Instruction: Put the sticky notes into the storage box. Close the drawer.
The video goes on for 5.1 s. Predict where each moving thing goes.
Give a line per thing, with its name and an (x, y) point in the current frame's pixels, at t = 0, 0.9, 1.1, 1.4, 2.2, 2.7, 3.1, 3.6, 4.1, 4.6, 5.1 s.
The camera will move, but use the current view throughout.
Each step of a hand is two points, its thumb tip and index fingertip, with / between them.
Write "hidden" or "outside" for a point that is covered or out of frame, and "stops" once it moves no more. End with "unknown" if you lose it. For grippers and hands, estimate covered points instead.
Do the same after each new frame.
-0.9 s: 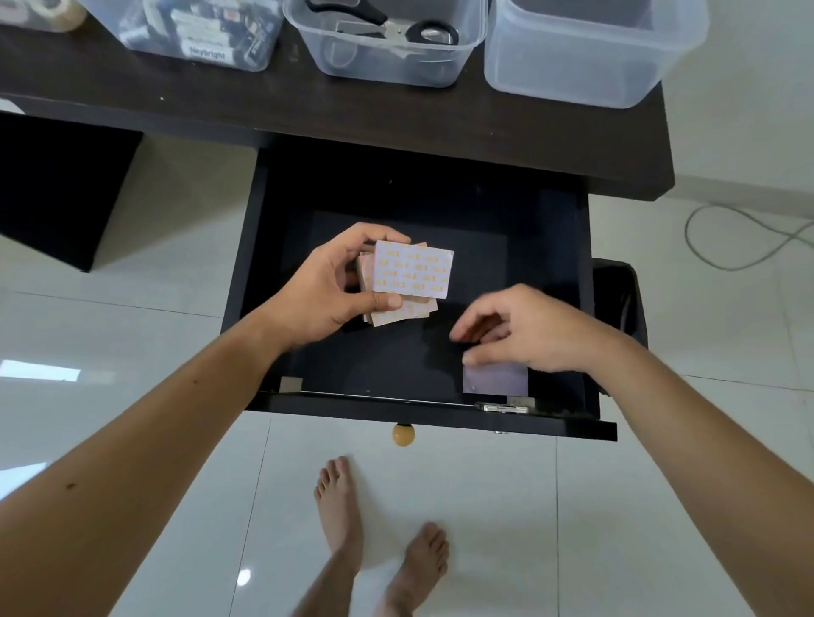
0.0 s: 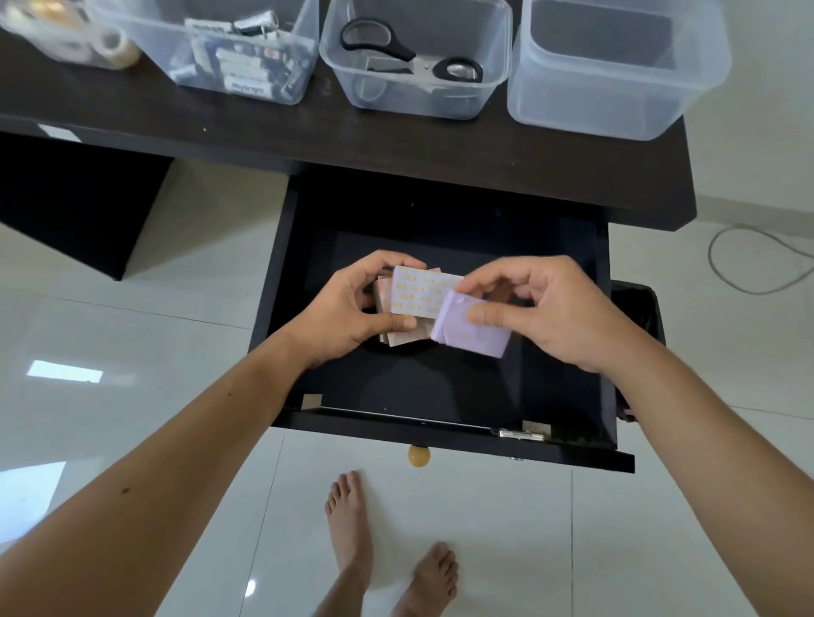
stack of pastel sticky note pads: (412, 300) (435, 289) (464, 264) (513, 189) (616, 52) (582, 117) (584, 114) (592, 98) (581, 84) stops
purple sticky note pad: (473, 324) (457, 233) (503, 181) (607, 65) outside (597, 58) (599, 51) (600, 37) stops
black drawer with wooden knob: (439, 331) (439, 331) (439, 331) (439, 331) (439, 331) (439, 331) (439, 331) (439, 331) (439, 331) (430, 310) (427, 283)
left hand: (412, 329)/(417, 272) (433, 275)/(436, 205) (466, 232)/(481, 137) (546, 108)/outside outside (574, 57)/(579, 41) (579, 32)/(564, 35) (581, 18)/(571, 1) (488, 25)/outside (398, 457)/(390, 403) (385, 380)/(368, 344)
right hand: (471, 314)/(460, 292) (474, 225)/(486, 199) (520, 166)/(517, 148) (628, 24)/(593, 84) outside (617, 27)/(619, 38) (619, 23)/(631, 28) outside (676, 75)/(708, 34) (489, 465)/(509, 413) (484, 400)/(503, 371)

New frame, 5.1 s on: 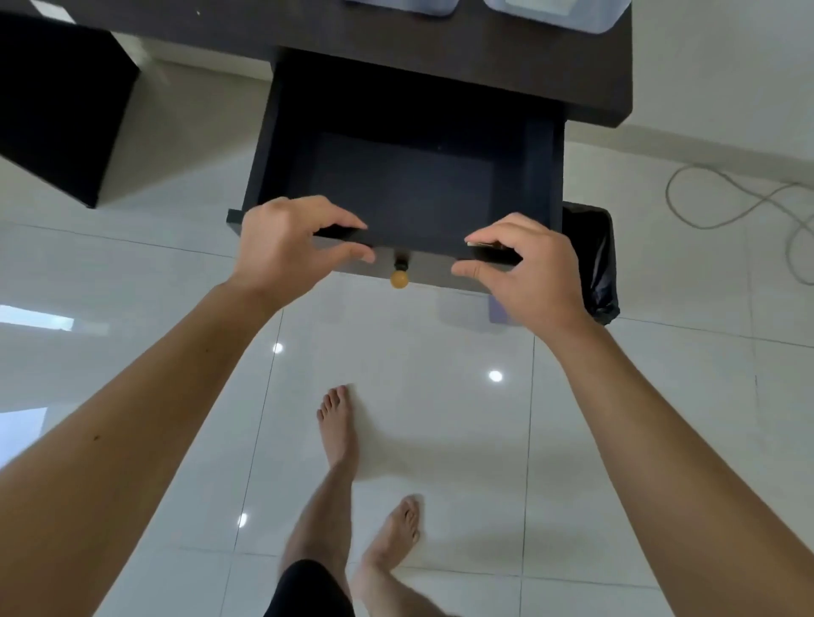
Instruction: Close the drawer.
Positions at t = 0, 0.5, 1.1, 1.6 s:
black drawer with wooden knob: (407, 178) (416, 137) (420, 136) (423, 124)
left hand: (373, 245)/(358, 220) (392, 135)/(344, 36) (404, 86)/(351, 51) (401, 83)/(353, 45)
right hand: (454, 262)/(470, 244) (462, 151)/(512, 79) (466, 102)/(506, 78) (468, 96)/(505, 80)

